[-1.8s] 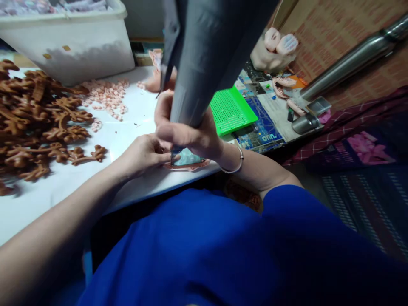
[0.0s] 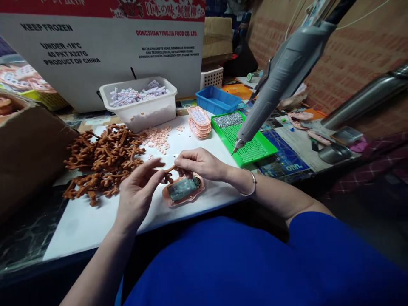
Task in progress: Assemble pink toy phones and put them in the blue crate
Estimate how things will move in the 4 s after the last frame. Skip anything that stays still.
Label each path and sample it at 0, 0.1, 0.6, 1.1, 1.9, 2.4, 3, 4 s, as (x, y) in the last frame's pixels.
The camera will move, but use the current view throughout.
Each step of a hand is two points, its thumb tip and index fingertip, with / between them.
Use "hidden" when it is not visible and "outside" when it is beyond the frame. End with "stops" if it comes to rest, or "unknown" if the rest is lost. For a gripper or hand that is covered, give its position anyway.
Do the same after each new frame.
pink toy phone back shell: (184, 190) (184, 190) (191, 186) (192, 185) (192, 185) (192, 185) (190, 186) (196, 107)
brown plastic antlers: (168, 173) (178, 174) (205, 164) (204, 174) (206, 181) (206, 183) (204, 178) (188, 94)
left hand: (164, 171)/(157, 161) (175, 173)/(170, 168) (194, 183)/(190, 170) (195, 191)/(198, 177) (196, 191)/(196, 178) (196, 192)/(197, 179) (197, 199)/(190, 174) (181, 141)/(176, 135)
right hand: (169, 163)/(178, 171) (177, 162)/(185, 170) (201, 176)/(201, 170) (202, 184)/(204, 181) (198, 173)/(197, 173) (197, 176)/(201, 168) (198, 162)/(201, 160) (190, 115)/(198, 98)

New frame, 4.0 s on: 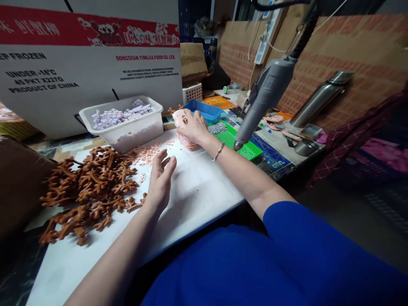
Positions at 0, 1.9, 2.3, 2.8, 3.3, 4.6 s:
pink toy phone back shell: (184, 122) (197, 189) (203, 188) (193, 198) (183, 196) (221, 182)
brown plastic antlers: (175, 110) (180, 179) (188, 183) (181, 190) (155, 197) hidden
pink toy phone keypad front: (187, 134) hidden (203, 199) (196, 206) (183, 205) hidden
left hand: (176, 156)/(169, 150) (197, 189)/(186, 182) (199, 197)/(188, 182) (189, 202)/(185, 190) (169, 203)/(160, 191) (216, 189)/(216, 176)
right hand: (179, 129)/(184, 113) (199, 188)/(192, 177) (205, 187)/(197, 175) (193, 197)/(194, 189) (195, 198)/(191, 188) (220, 185)/(223, 183)

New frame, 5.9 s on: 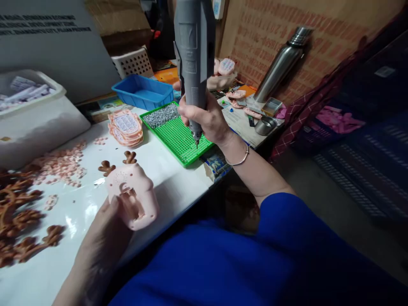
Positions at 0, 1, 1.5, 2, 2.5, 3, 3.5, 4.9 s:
grey electric screwdriver: (194, 55) (203, 66) (206, 68) (208, 69) (210, 71) (212, 67) (164, 80) (207, 80)
pink toy phone back shell: hidden (169, 195) (167, 195) (168, 199) (170, 195) (171, 195) (171, 197) (156, 182)
brown plastic antlers: hidden (160, 167) (154, 169) (158, 168) (163, 166) (164, 167) hidden (135, 165)
right hand: (173, 105)/(178, 93) (171, 93)/(175, 90) unknown

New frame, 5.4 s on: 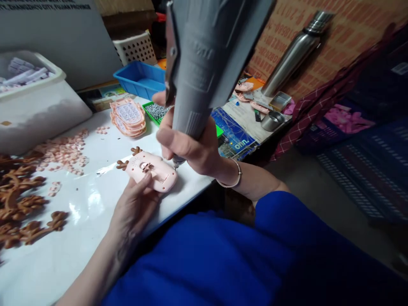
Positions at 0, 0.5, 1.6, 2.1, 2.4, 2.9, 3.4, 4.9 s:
grey electric screwdriver: (201, 68) (171, 96) (224, 50) (156, 79) (174, 114) hidden hidden hidden
pink toy phone back shell: (152, 172) (153, 174) (153, 171) (147, 171) (142, 170) (120, 192) (17, 296) hidden
brown plastic antlers: (129, 158) (134, 156) (131, 157) (128, 159) (127, 157) (126, 163) (25, 220) hidden
pink toy phone keypad front: hidden hidden hidden hidden hidden (113, 193) (32, 294) hidden
left hand: (156, 169)/(148, 153) (164, 170)/(154, 154) (153, 170)/(153, 155) (158, 169)/(151, 150) (159, 170)/(150, 152) (131, 198)/(116, 186) (7, 270)/(27, 259) outside
right hand: (137, 127)/(158, 112) (136, 164)/(148, 145) (195, 81)/(195, 80) (102, 176)/(141, 170) (121, 194)/(154, 184) (167, 124)/(170, 63) (64, 251)/(34, 231) (79, 263)/(66, 272)

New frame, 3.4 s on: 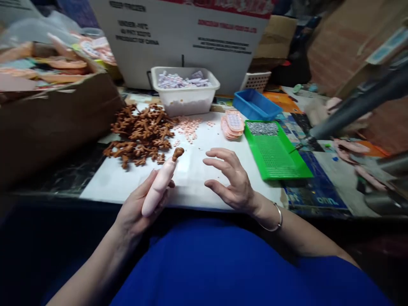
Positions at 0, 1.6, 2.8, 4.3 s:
left hand: (160, 172)/(170, 173) (87, 257)/(82, 260) unknown
right hand: (204, 183)/(201, 163) (185, 195)/(178, 194) (190, 191)/(185, 199) (244, 175)/(231, 170)

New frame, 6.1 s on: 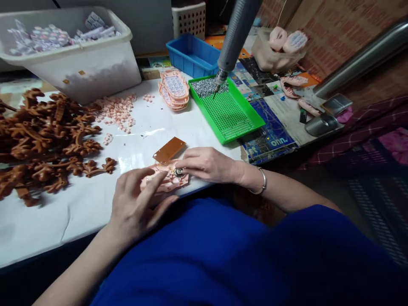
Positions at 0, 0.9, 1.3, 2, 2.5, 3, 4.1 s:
pink toy phone back shell: (166, 178) (165, 172) (164, 172) (170, 172) stops
green and brown circuit board with wired speaker: (170, 150) (195, 152) (201, 163) (203, 161) (204, 161) (200, 160) (204, 176)
left hand: (172, 190)/(167, 171) (182, 185)/(181, 170) (177, 183)/(177, 179) (176, 176)/(178, 176) (176, 176)/(179, 170) (174, 172)/(177, 167) (176, 180)/(178, 178)
right hand: (181, 168)/(173, 166) (199, 144)/(192, 135) (203, 156)/(199, 150) (208, 158)/(204, 147) (208, 157)/(207, 149) (204, 152)/(205, 145) (211, 180)/(206, 183)

